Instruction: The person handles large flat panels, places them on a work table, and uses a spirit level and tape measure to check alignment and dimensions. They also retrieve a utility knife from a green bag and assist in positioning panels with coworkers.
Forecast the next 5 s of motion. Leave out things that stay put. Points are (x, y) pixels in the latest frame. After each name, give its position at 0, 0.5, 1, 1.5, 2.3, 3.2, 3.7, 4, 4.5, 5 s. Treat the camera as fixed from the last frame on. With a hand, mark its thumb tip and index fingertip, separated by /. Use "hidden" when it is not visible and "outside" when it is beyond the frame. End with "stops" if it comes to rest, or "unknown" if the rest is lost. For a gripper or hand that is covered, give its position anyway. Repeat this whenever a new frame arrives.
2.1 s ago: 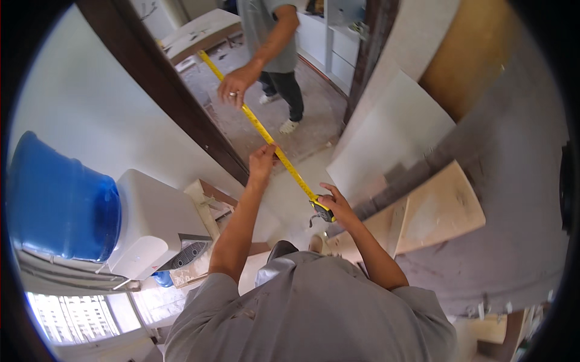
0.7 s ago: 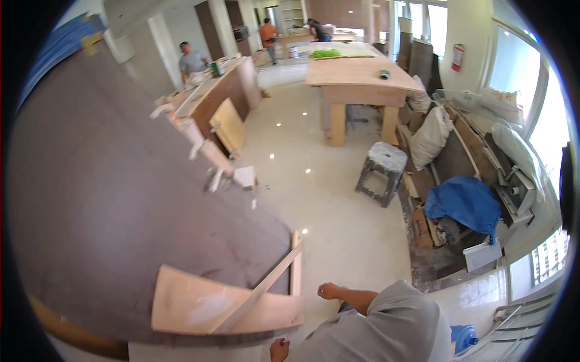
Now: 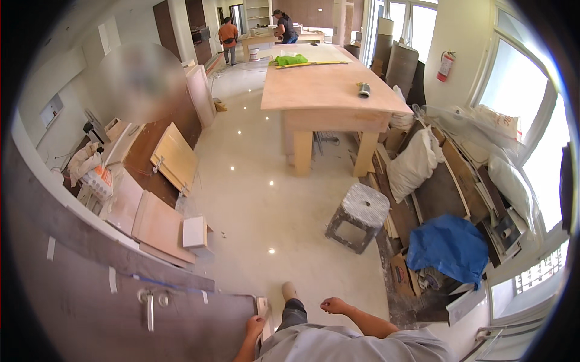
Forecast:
yellow spirit level: (311, 64) (311, 64) (311, 64) (311, 64) (311, 64) (317, 68) (314, 56) (306, 51) (290, 51) (294, 49)
left hand: (263, 320)/(263, 320) (252, 213)/(251, 212) (215, 219)/(215, 223) (209, 145)/(209, 147) (226, 100)/(225, 102) (285, 72)/(287, 71) (290, 69)/(294, 68) (285, 68)/(290, 69) (249, 67)/(249, 69) (256, 62)/(255, 65)
right hand: (322, 307)/(323, 308) (313, 221)/(313, 225) (250, 122)/(250, 125) (257, 102)/(256, 105) (284, 74)/(293, 71) (290, 78)/(295, 80) (282, 67)/(289, 68) (279, 59)/(287, 60) (272, 57)/(277, 59) (273, 56)/(279, 57)

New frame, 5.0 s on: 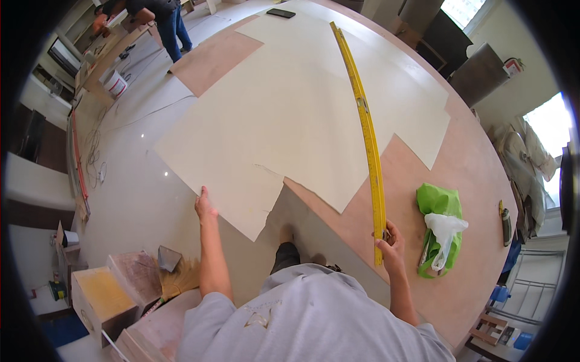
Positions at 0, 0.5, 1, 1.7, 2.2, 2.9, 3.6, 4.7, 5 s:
yellow spirit level: (366, 119) (368, 155) (397, 155) (373, 137) (340, 147) (313, 129) (321, 129) (317, 128) (313, 129)
notched cream laminate sheet: (258, 140) (267, 162) (286, 156) (284, 152) (297, 151) stops
left hand: (203, 186)/(205, 189) (313, 200)/(316, 199) (269, 205)/(256, 203) (320, 203)/(327, 205) (311, 172)/(312, 172) (295, 125)/(288, 125) (294, 123)/(287, 120) (297, 125)/(289, 122) (300, 127)/(290, 123)
right hand: (378, 242)/(382, 221) (385, 257)/(384, 238) (404, 264)/(398, 245) (409, 249)/(381, 240) (374, 246)/(379, 224) (344, 239)/(357, 218) (345, 238)/(357, 216) (348, 238)/(359, 215) (350, 237)/(361, 214)

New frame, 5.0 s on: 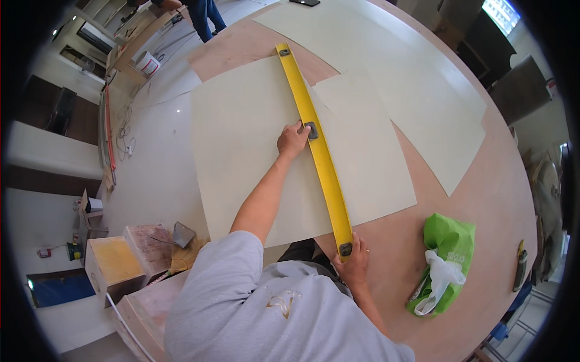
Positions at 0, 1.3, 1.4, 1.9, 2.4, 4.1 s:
yellow spirit level: (314, 137) (320, 150) stops
green tote bag: (444, 260) (444, 260) (448, 258) (449, 257) (450, 265) (454, 277)
white plastic bag: (440, 279) (440, 279) (440, 279) (419, 267) (423, 297) (420, 314)
left hand: (309, 128)/(301, 123) (375, 205)/(380, 193) (401, 281)/(416, 274) (414, 273)/(415, 263) (416, 295)/(416, 292) (442, 251)/(442, 250)
right hand: (341, 254)/(357, 234) (441, 312)/(453, 312) (446, 303)/(457, 297) (469, 278)/(472, 268) (443, 312)/(459, 301) (426, 304)/(436, 287)

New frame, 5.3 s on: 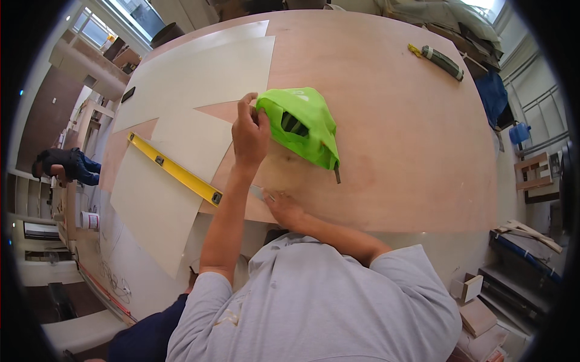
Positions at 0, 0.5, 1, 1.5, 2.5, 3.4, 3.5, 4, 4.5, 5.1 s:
green tote bag: (297, 125) (307, 131) (292, 127) (300, 138) (290, 125) (301, 134) (301, 134) (301, 134) (301, 134) hidden
silver utility knife: (262, 194) (359, 190) (315, 168) (354, 186) (303, 164) hidden hidden hidden hidden hidden
left hand: (264, 109)/(261, 101) (302, 104)/(301, 102) (287, 103)/(284, 92) (285, 99)/(290, 97) (308, 110)/(313, 107) (276, 212)/(276, 184) (251, 215)/(248, 199) (279, 195)/(274, 185) (196, 208)/(189, 203) (188, 267)/(190, 267)
right hand: (275, 212)/(270, 192) (360, 183)/(348, 167) (297, 138)/(295, 126) (357, 190)/(345, 184) (300, 128)/(297, 127) (307, 179)/(302, 167) (310, 190)/(305, 181) (333, 211)/(330, 211) (260, 210)/(257, 209) (195, 242)/(199, 240)

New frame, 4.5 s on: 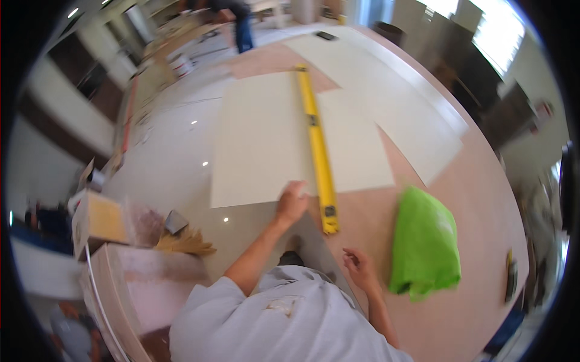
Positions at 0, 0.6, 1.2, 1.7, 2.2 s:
left hand: (306, 194)/(305, 184) (240, 219)/(240, 219) (206, 271)/(207, 270) (165, 308)/(166, 308) (167, 276)/(169, 277)
right hand: (347, 257)/(345, 252) (270, 212)/(275, 214) (215, 270)/(218, 270) (163, 289)/(169, 287) (164, 273)/(163, 274)

